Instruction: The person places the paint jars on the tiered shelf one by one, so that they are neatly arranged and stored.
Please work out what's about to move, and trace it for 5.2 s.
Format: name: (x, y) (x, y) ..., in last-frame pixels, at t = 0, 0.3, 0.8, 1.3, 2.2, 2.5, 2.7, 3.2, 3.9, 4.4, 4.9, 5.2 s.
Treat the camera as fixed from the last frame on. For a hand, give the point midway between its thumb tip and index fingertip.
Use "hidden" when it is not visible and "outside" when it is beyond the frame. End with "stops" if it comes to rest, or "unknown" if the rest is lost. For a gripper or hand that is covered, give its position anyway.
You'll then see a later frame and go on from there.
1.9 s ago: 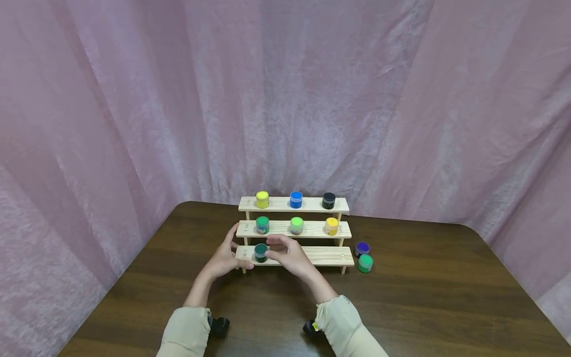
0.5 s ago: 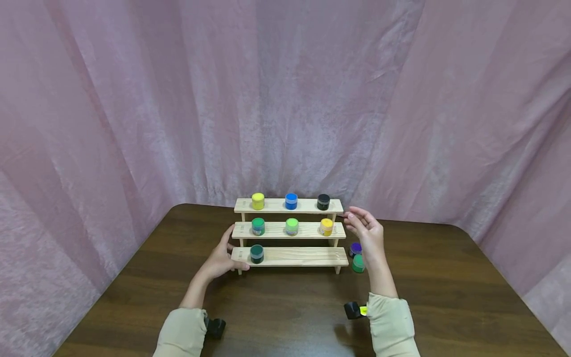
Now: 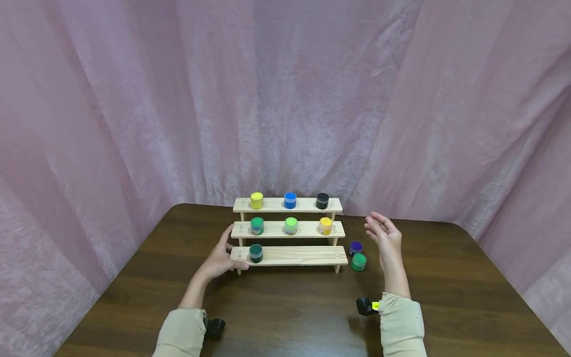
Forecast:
purple paint jar: (356, 249) (356, 249) (356, 249) (356, 249) (356, 249) (354, 249) (354, 248) (355, 246) (362, 238) (362, 227) (348, 221) (336, 224)
right hand: (366, 215) (365, 222) (364, 234) (363, 245) (353, 244) (352, 244) (352, 243) (354, 242) (361, 232) (362, 221) (347, 214) (334, 218)

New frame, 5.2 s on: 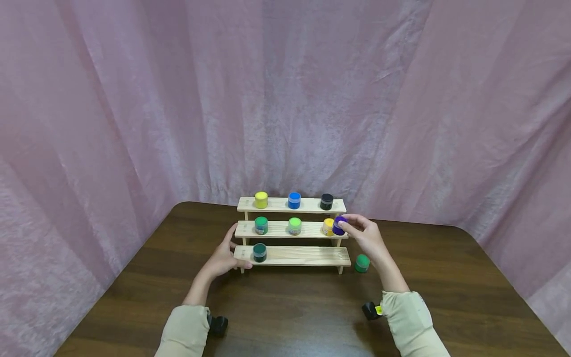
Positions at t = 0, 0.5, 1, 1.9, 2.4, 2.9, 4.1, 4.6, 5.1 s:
purple paint jar: (340, 225) (313, 236) (302, 242) (297, 253) stops
right hand: (337, 220) (311, 230) (300, 237) (295, 248) (305, 240) (330, 226) (363, 238) (356, 252) (355, 256)

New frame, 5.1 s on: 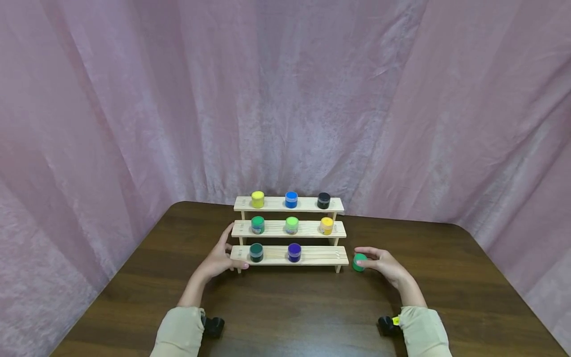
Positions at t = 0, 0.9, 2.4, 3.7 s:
green paint jar: (359, 262) (358, 262) (353, 237) (326, 250)
right hand: (352, 254) (351, 257) (348, 231) (320, 246)

